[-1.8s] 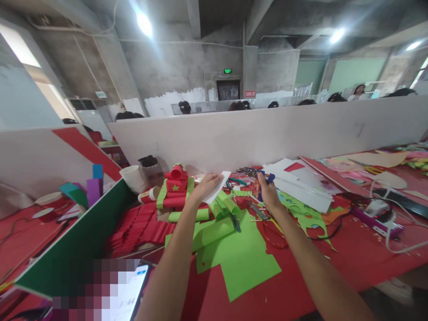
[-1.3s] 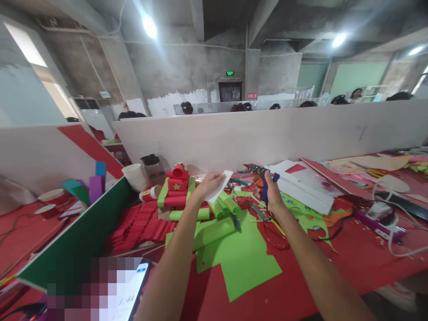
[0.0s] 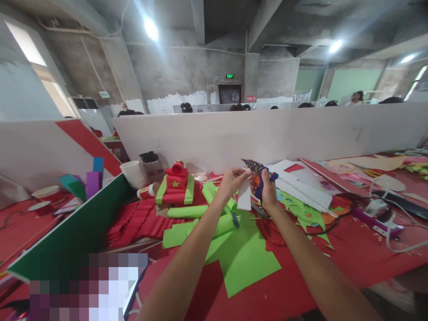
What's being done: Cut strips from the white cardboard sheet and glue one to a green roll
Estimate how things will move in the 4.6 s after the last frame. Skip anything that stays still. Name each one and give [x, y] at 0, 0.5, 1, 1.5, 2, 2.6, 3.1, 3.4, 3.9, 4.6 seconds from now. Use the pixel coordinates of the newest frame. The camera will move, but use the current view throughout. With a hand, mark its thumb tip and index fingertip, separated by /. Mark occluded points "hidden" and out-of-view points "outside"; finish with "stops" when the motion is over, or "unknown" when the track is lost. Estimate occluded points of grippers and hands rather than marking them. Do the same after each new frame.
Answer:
white cardboard strip: [245, 192] [244, 190] [241, 188] [240, 189] [237, 189] [238, 195] [232, 182] [224, 181] stops
left hand: [254, 172]/[251, 178] [250, 170]/[247, 175] [243, 170]/[242, 173] [246, 169]/[244, 174] [240, 172]/[240, 176] [238, 181]/[240, 184] [231, 172]/[225, 166] [228, 168]/[227, 171] [227, 168]/[226, 175] [230, 169]/[227, 178]
right hand: [264, 170]/[256, 178] [259, 173]/[255, 180] [260, 172]/[256, 178] [251, 180]/[251, 176] [253, 178]/[254, 175] [260, 172]/[260, 173] [261, 169]/[256, 179] [260, 170]/[256, 182] stops

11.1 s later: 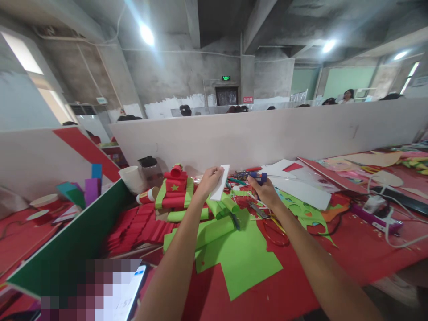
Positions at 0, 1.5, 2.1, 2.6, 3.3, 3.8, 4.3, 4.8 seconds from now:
right hand: [248, 178]/[253, 190] [247, 178]/[253, 190] [247, 179]/[248, 187] [247, 178]/[252, 191] [245, 182]/[250, 192] [246, 180]/[251, 188] [242, 186]/[248, 193] [242, 185]/[246, 189]

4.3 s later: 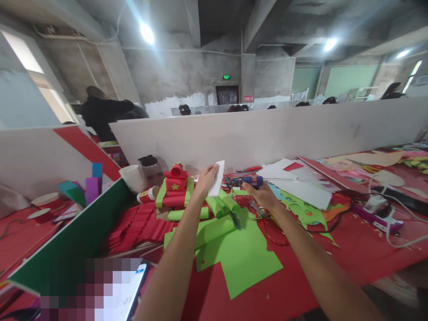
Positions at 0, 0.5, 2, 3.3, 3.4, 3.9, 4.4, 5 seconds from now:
blue hot glue gun: [246, 181] [246, 181] [244, 185] [245, 183] [246, 182] [249, 180] [250, 177] [254, 174]
left hand: [219, 166]/[220, 172] [219, 166]/[219, 173] [217, 166]/[218, 172] [218, 165]/[219, 172] [218, 165]/[219, 172] [221, 167]/[222, 172] [224, 168]/[225, 173] [227, 170]/[227, 176]
right hand: [242, 185]/[248, 192] [243, 184]/[247, 188] [241, 189]/[246, 192] [242, 189]/[248, 191] [242, 188]/[248, 190] [245, 183]/[248, 186] [247, 180]/[249, 183] [250, 175]/[254, 186]

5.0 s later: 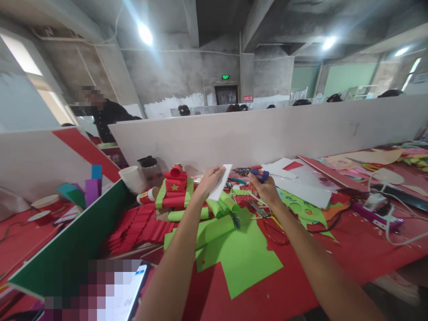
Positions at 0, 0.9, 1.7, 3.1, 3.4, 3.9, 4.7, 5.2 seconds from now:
white cardboard strip: [221, 182] [222, 183] [221, 183] [236, 175] [235, 186] [234, 189] [224, 184] [225, 184]
blue hot glue gun: [253, 174] [256, 172] [254, 175] [268, 167] [257, 172] [255, 173] [257, 170] [258, 170]
left hand: [227, 170]/[227, 176] [229, 171]/[229, 177] [226, 169]/[225, 176] [223, 169]/[215, 163] [233, 190]/[233, 173] [234, 193]/[237, 178] [229, 179]/[224, 166] [230, 180]/[226, 167]
right hand: [249, 174]/[253, 186] [252, 173]/[256, 186] [251, 175]/[252, 185] [252, 175]/[257, 173] [245, 182]/[249, 178] [243, 180]/[246, 181] [258, 169]/[253, 182] [257, 170]/[255, 185]

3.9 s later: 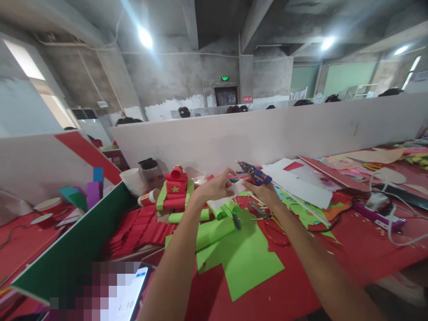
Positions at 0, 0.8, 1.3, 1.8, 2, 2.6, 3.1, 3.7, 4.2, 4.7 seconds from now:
white cardboard strip: [234, 190] [225, 185] [225, 185] [224, 183] [225, 185] [224, 184] [224, 184] [223, 183] stops
left hand: [235, 194]/[237, 179] [230, 180]/[225, 167] [230, 181]/[226, 168] [228, 179]/[222, 168] [229, 181]/[224, 169] [228, 180]/[223, 168] [228, 180]/[222, 168] [227, 179]/[220, 167] stops
right hand: [243, 181]/[246, 182] [258, 170]/[253, 183] [257, 171]/[255, 186] [253, 173]/[251, 185] [255, 172]/[252, 184] [253, 173]/[255, 187] [253, 172]/[253, 185] [250, 175]/[254, 189] stops

